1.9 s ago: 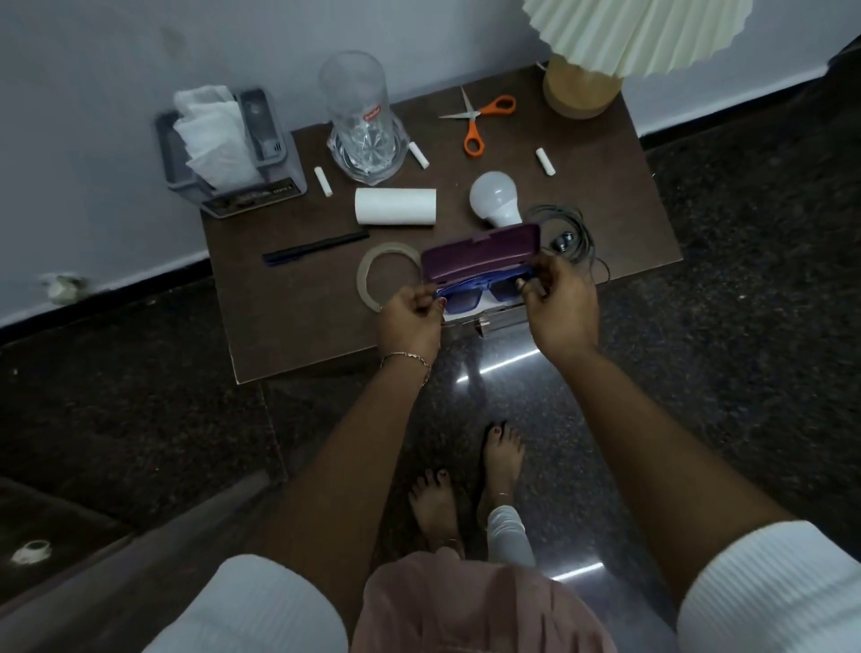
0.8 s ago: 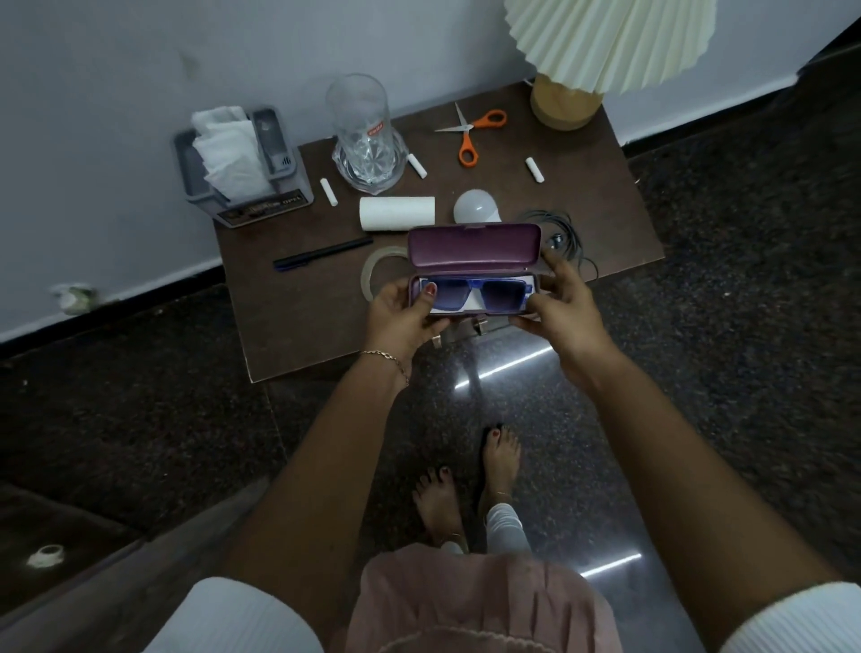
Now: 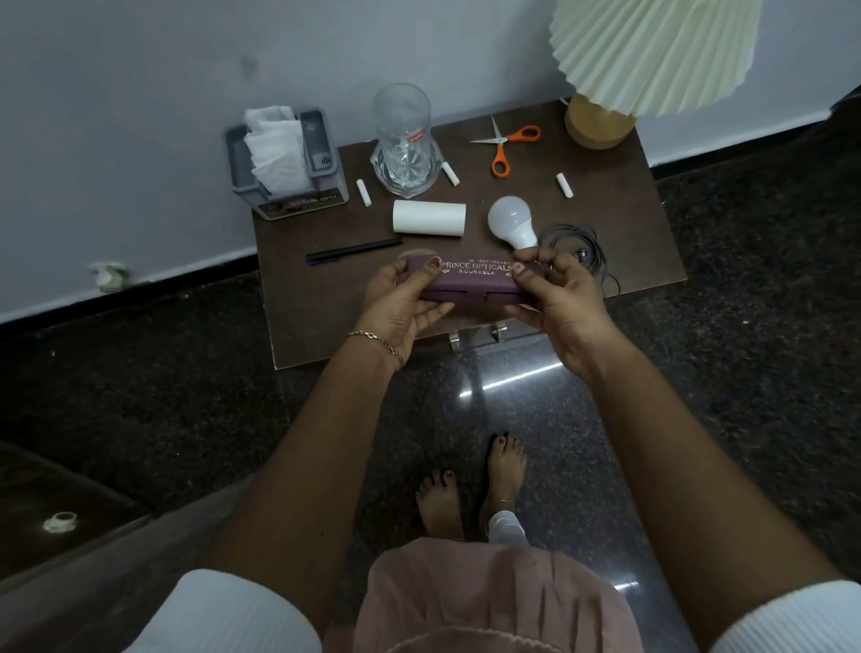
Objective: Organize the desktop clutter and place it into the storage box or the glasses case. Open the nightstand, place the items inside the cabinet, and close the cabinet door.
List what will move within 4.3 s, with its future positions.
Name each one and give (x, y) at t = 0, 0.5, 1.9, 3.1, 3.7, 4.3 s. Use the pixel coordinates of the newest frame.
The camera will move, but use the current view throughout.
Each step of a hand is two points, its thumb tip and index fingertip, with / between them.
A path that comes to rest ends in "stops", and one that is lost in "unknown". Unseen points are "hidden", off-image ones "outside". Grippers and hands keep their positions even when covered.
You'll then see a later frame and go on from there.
purple glasses case: (475, 276) (444, 288) (329, 301) stops
left hand: (441, 265)/(431, 260) (420, 289)/(417, 288) (303, 296)/(290, 288) (473, 356)/(466, 348) (492, 374)/(458, 340) (472, 363)/(450, 338)
right hand: (515, 269)/(518, 257) (474, 302)/(484, 280) (399, 317)/(397, 275) (508, 346)/(495, 341) (517, 353)/(495, 327) (508, 362)/(496, 335)

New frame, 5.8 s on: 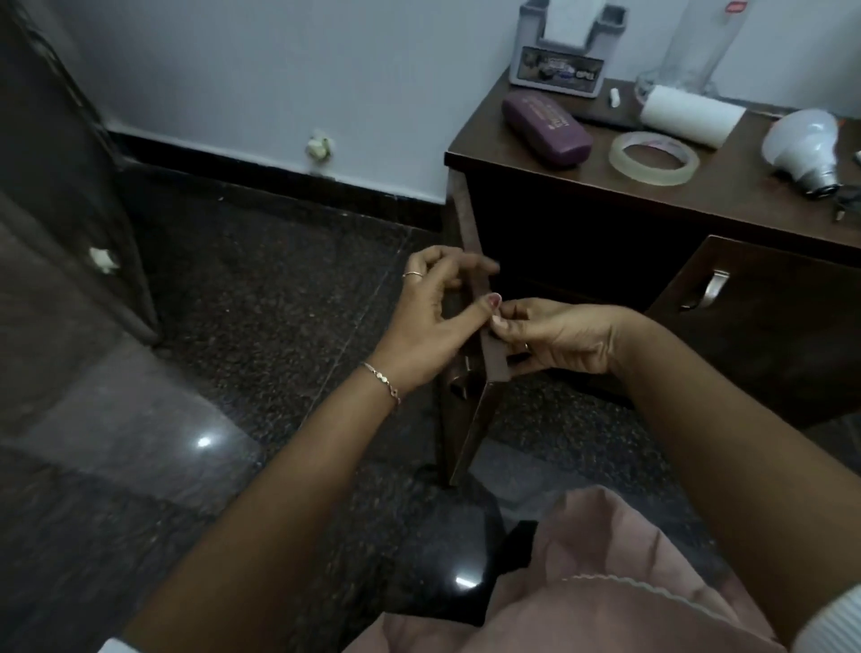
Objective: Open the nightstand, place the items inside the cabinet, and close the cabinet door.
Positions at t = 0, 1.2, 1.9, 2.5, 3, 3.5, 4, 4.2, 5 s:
dark brown cabinet door: (471, 337) (378, 320) (379, 291) stops
dark brown cabinet door: (760, 330) (760, 330) (797, 351) (816, 374) outside outside outside outside outside
left hand: (502, 297)/(495, 269) (386, 267)/(390, 233) (683, 287)/(674, 258) (699, 277)/(701, 299) (778, 399)/(786, 417) outside outside outside outside
right hand: (489, 334)/(468, 335) (352, 301)/(397, 275) (687, 303)/(726, 287) (771, 325)/(779, 332) outside outside outside outside outside

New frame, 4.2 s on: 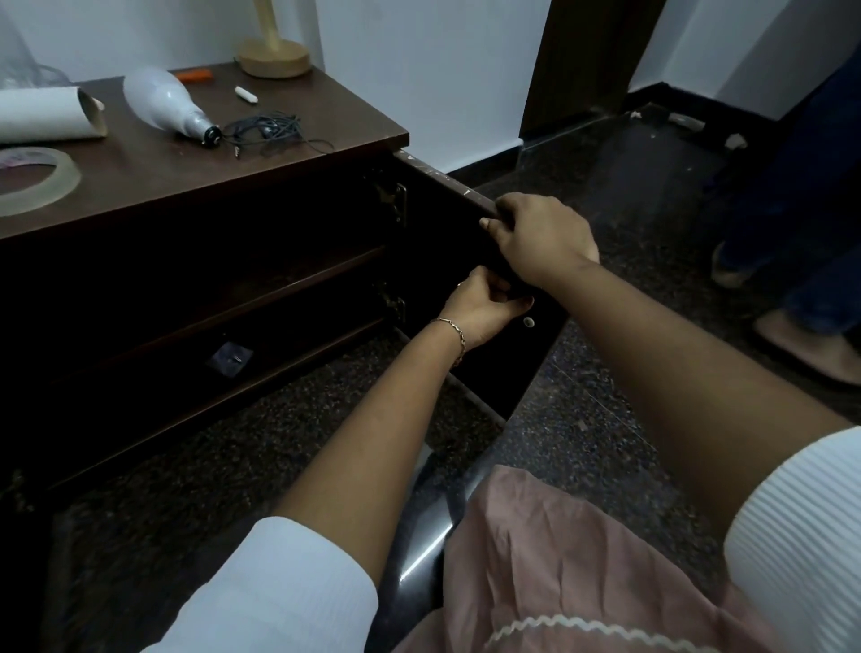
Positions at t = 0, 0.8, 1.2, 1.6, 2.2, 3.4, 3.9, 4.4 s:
purple glasses case: outside outside outside outside outside (54, 386) hidden hidden
dark brown cabinet door: (480, 289) (457, 289) (457, 289) (457, 289) hidden hidden hidden hidden
left hand: (533, 300)/(509, 286) (437, 287)/(411, 264) (168, 254)/(148, 225) outside outside (22, 397)/(31, 381) outside outside
right hand: (487, 213)/(496, 217) (415, 224)/(420, 161) (196, 230)/(180, 156) outside outside (49, 381)/(57, 362) outside outside

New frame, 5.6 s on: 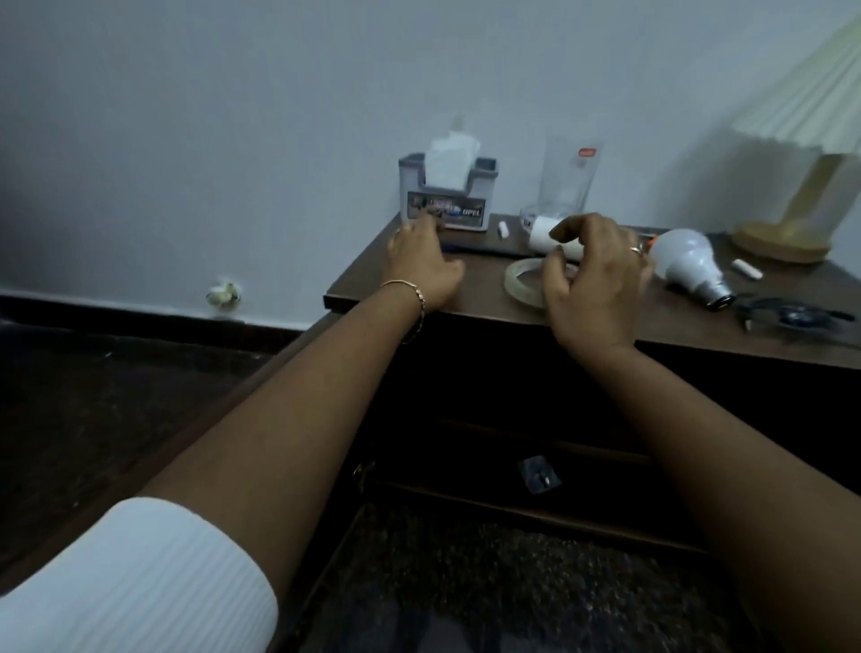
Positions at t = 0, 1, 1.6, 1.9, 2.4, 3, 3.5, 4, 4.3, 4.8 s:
roll of clear tape: (534, 281) (540, 282) (531, 285) (496, 404) (507, 408) (521, 386) (510, 378) (499, 363) stops
dark pen with blue cap: (482, 252) (462, 235) (433, 264) (409, 382) hidden hidden hidden hidden hidden hidden
left hand: (454, 259)/(438, 228) (432, 237)/(428, 227) (384, 291)/(403, 286) (359, 399)/(382, 400) (423, 424)/(426, 416) (456, 382)/(432, 367) (464, 371)/(429, 359) (457, 373)/(446, 364) (456, 376)/(446, 360) (461, 399)/(452, 372)
right hand: (560, 251)/(557, 236) (502, 284)/(567, 250) (502, 301)/(561, 242) (473, 441)/(512, 355) (489, 424)/(520, 384) (501, 399)/(531, 370) (489, 389)/(528, 357) (478, 374)/(505, 351) (476, 379)/(511, 349) (515, 394)/(529, 356)

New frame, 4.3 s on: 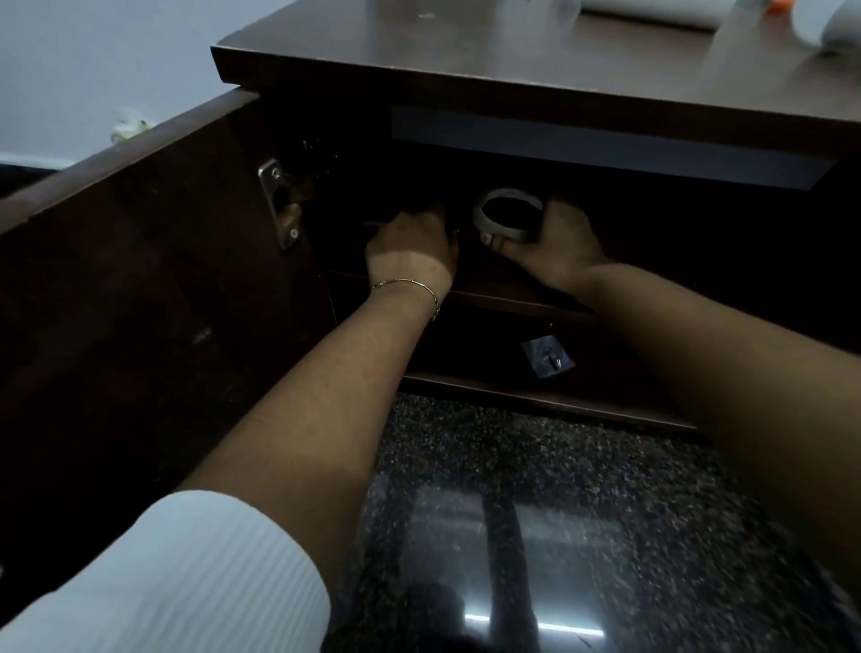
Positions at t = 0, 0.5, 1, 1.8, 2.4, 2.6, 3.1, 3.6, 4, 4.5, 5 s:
coiled black earphones: outside outside outside outside outside outside outside (737, 325) (678, 273) (632, 241) (620, 242)
left hand: (453, 230)/(440, 210) (463, 255)/(449, 218) (644, 100)/(649, 46) outside/(826, 11) outside outside outside (728, 302)/(727, 297) (646, 274)/(662, 262) (594, 252)/(607, 226) (609, 256)/(580, 220)
right hand: (482, 235)/(530, 196) (543, 244)/(567, 188) (728, 176)/(736, 116) outside outside outside outside (770, 292)/(721, 318) (719, 237)/(679, 259) (643, 212)/(627, 216) (669, 188)/(659, 199)

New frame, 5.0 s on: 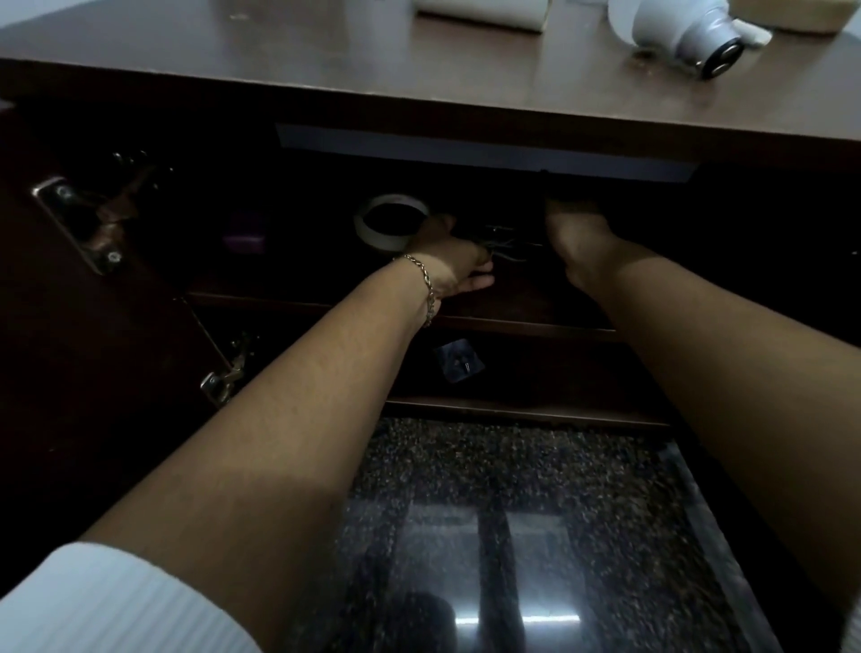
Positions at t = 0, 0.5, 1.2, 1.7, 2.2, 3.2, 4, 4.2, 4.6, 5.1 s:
white light bulb: (675, 28) (675, 28) (675, 28) (675, 28) (674, 2) outside (638, 300) (635, 267) (612, 233) (624, 215)
small white chalk piece: (753, 34) (753, 34) (753, 34) (753, 34) (753, 21) outside (736, 287) (712, 271) (690, 255) (681, 237)
left hand: (487, 258)/(464, 223) (479, 282)/(484, 244) outside/(771, 15) outside outside (693, 15)/(643, 27) (625, 345)/(615, 347) (635, 306)/(624, 311) (617, 263)/(593, 262) (648, 231)/(603, 260)
right hand: (544, 188)/(542, 199) (570, 216)/(573, 212) outside (761, 40)/outside (772, 21)/(746, 25) outside (728, 278)/(726, 283) (709, 264)/(709, 268) (699, 244)/(712, 244) (691, 230)/(707, 230)

